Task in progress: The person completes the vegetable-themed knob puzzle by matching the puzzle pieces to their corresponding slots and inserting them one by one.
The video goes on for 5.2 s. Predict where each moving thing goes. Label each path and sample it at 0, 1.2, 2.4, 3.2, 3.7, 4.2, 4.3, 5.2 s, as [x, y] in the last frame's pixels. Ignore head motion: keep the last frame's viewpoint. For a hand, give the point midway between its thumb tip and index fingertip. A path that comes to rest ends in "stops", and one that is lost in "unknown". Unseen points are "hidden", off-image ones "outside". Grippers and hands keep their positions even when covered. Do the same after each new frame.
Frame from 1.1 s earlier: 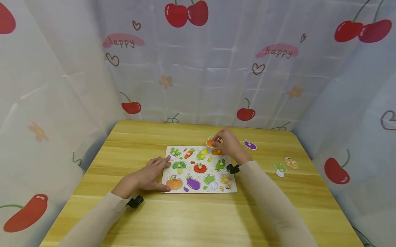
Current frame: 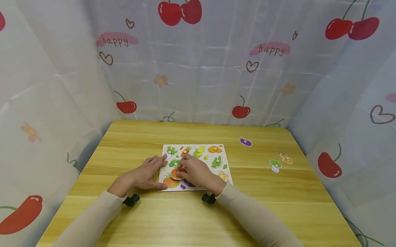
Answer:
orange pumpkin puzzle piece: [178, 174] [170, 181] stops
right hand: [179, 174] [170, 181] [170, 181] [183, 173] [205, 157] [231, 143] [234, 142] [245, 143]

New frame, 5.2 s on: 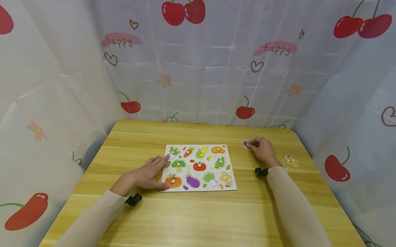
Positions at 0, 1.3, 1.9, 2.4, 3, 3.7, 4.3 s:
purple eggplant puzzle piece: [249, 145] [227, 152] [202, 172] [192, 181] stops
right hand: [249, 145] [228, 154] [204, 173] [193, 181] [192, 182] [192, 181] [201, 175]

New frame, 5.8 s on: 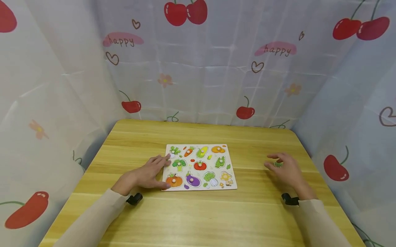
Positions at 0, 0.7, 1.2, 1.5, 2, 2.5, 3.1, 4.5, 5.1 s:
green and white cabbage puzzle piece: [279, 166] [280, 168] [280, 168] [275, 165] [255, 164] [230, 170] [214, 179] stops
right hand: [267, 160] [280, 168] [282, 168] [277, 166] [256, 165] [232, 172] [215, 179] [213, 180] [231, 170]

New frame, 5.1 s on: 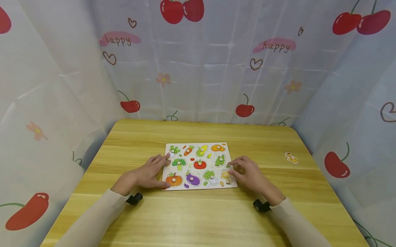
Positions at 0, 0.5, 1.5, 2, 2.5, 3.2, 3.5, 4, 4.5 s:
yellow mushroom puzzle piece: [291, 158] [291, 158] [281, 160] [279, 161] [277, 161] [251, 167] [237, 173] [228, 176] [226, 177]
right hand: [231, 169] [271, 160] [279, 159] [280, 160] [277, 159] [251, 166] [237, 173] [228, 177] [226, 177]

